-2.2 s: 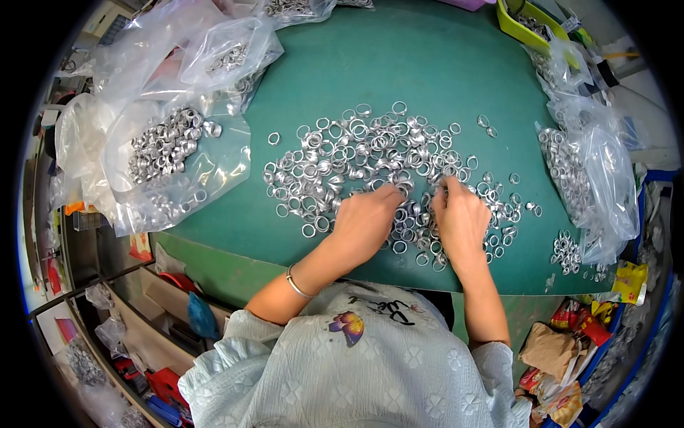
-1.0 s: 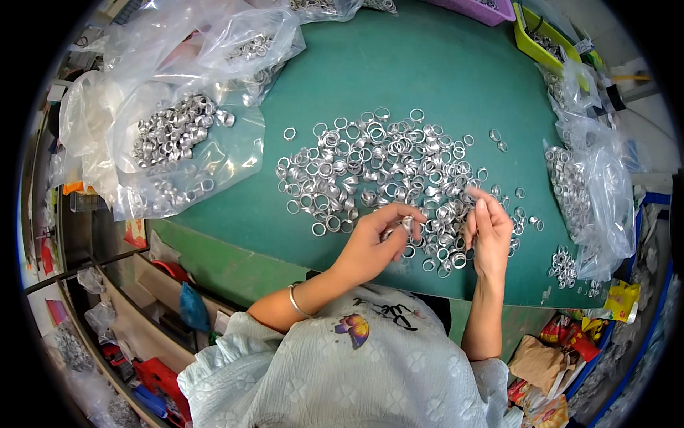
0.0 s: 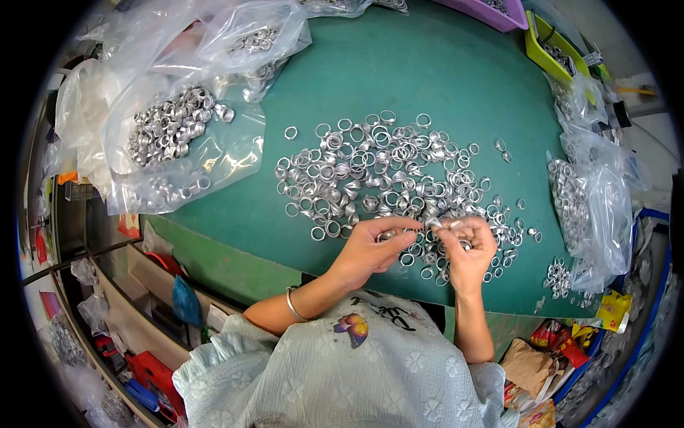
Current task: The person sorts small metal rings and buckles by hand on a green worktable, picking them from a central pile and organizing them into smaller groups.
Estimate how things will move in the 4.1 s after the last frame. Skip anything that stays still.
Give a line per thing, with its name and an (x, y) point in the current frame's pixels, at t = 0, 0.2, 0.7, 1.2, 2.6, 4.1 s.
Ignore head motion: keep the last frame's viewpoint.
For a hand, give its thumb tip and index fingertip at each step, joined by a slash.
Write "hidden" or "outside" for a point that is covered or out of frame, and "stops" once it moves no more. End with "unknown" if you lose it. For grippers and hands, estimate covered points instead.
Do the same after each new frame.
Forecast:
bunch of silver rings: (389, 235) (391, 245) (392, 258) (378, 257) (372, 228) (352, 225)
silver metal ring: (433, 224) (425, 237) hidden hidden hidden hidden
left hand: (410, 235)/(419, 231) (419, 250)/(425, 234) (404, 241)/(413, 255) (396, 232)/(406, 238) (397, 224)/(405, 210) (378, 219)/(383, 205)
right hand: (440, 231)/(454, 225) (434, 241)/(448, 237) (445, 237)/(451, 239) (440, 214)/(444, 210) (425, 157)/(423, 155) (404, 141)/(408, 136)

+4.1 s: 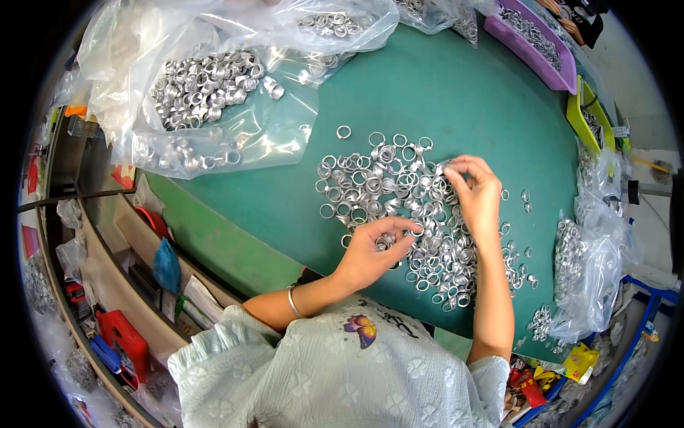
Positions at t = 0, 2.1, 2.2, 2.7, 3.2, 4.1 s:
bunch of silver rings: (385, 242) (386, 243) (389, 241) (396, 255) (381, 269) (377, 243)
silver metal ring: hidden (437, 236) (434, 245) (433, 254) hidden hidden
silver metal ring: hidden hidden hidden hidden (449, 184) (408, 232)
left hand: (412, 242)/(419, 229) (406, 256)/(418, 231) (409, 253)/(417, 234) (418, 256)/(431, 253) (408, 247)/(412, 260) (409, 249)/(413, 214)
right hand: (448, 172)/(452, 168) (436, 245)/(458, 231) (430, 255)/(453, 242) (419, 262)/(436, 250) (462, 180)/(447, 187) (418, 237)/(416, 233)

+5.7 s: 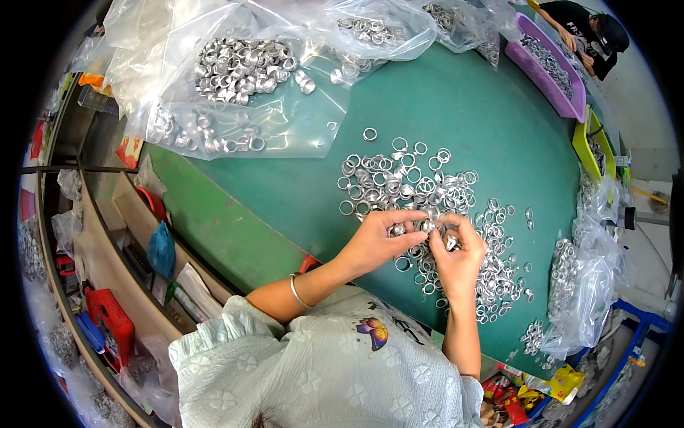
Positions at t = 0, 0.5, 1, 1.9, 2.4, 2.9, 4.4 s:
bunch of silver rings: (397, 230) (391, 225) (379, 235) (399, 220) (404, 221) (401, 233) (396, 256)
wide silver ring: hidden hidden (411, 195) (440, 226) (443, 234) (449, 242) (430, 246)
left hand: (422, 238)/(427, 218) (412, 231)/(419, 210) (396, 239)/(401, 211) (414, 225)/(418, 202) (416, 226)/(422, 201) (422, 241)/(429, 205) (419, 254)/(426, 235)
right hand: (435, 231)/(441, 220) (452, 225)/(453, 217) (419, 196)/(419, 189) (448, 223)/(433, 233) (448, 231)/(433, 231) (447, 231)/(435, 225) (424, 255)/(435, 241)

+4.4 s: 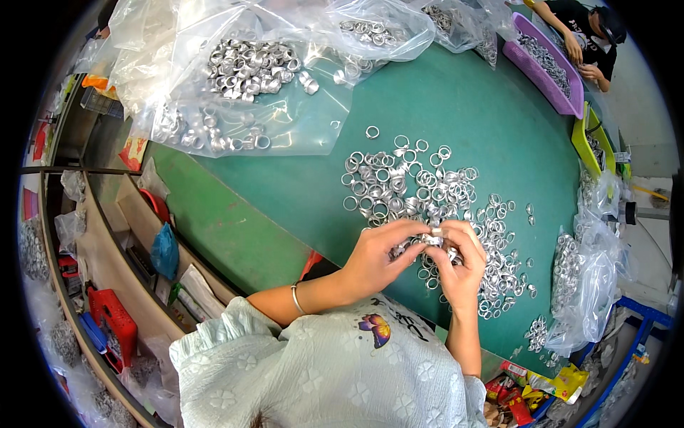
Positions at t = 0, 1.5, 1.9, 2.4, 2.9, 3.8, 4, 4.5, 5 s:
bunch of silver rings: (400, 249) (411, 283) (419, 272) (420, 294) (422, 267) (408, 282) (401, 286) (357, 251) (392, 239)
wide silver ring: (433, 239) (443, 274) (453, 276) (446, 297) (472, 290) (545, 356) hidden hidden hidden
left hand: (422, 247)/(429, 228) (434, 279)/(440, 267) (444, 285)/(456, 262) (442, 312)/(460, 287) (440, 276)/(454, 261) (420, 254)/(421, 274) (418, 259)/(420, 275) (385, 243)/(390, 247) (420, 248)/(427, 219)
right hand: (426, 248)/(438, 234) (455, 274)/(453, 268) (458, 282)/(452, 279) (449, 307)/(442, 300) (472, 297)/(469, 290) (548, 360)/(548, 359) (559, 349)/(549, 345) (455, 205)/(464, 195) (456, 223)/(444, 217)

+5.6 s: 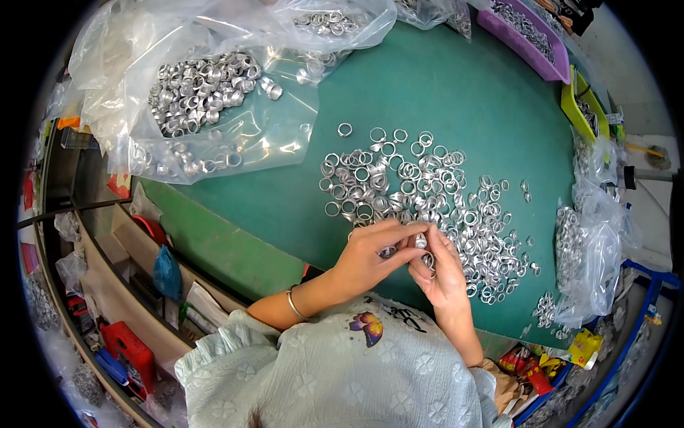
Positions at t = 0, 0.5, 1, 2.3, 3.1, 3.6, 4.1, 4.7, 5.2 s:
bunch of silver rings: (387, 251) (387, 249) (398, 261) (375, 257) (367, 241) (368, 244) (372, 249) (376, 251) (386, 257)
small bunch of silver rings: (427, 260) (442, 254) (440, 256) hidden hidden hidden hidden hidden hidden
left hand: (414, 253)/(425, 226) (417, 251)/(423, 229) (422, 260)/(432, 229) (402, 253)/(407, 237) (394, 242)/(398, 229) (395, 247)/(398, 226) (396, 248)/(402, 233) (407, 254)/(406, 214) (411, 265)/(423, 245)
right hand: (429, 231)/(414, 226) (468, 218)/(433, 219) (442, 230)/(427, 226) (422, 191)/(426, 193) (422, 229)/(430, 226) (429, 225)/(433, 221) (424, 187)/(425, 183) (431, 214)/(421, 223) (477, 227)/(454, 247)

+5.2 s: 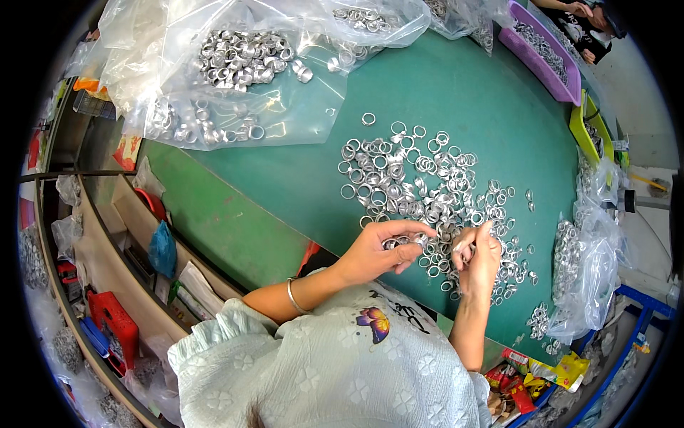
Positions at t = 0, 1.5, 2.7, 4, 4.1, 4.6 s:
bunch of silver rings: (398, 242) (401, 257) (363, 238) (372, 231) (365, 230) (357, 227)
left hand: (422, 251)/(433, 235) (420, 267)/(419, 252) (386, 235)/(387, 234) (394, 231)/(398, 217) (385, 228)/(389, 217) (377, 223)/(380, 214)
right hand: (485, 224)/(462, 242) (438, 248)/(438, 241) (450, 209)/(446, 200) (429, 219)/(429, 203) (425, 214)/(426, 196) (402, 194)/(404, 186)

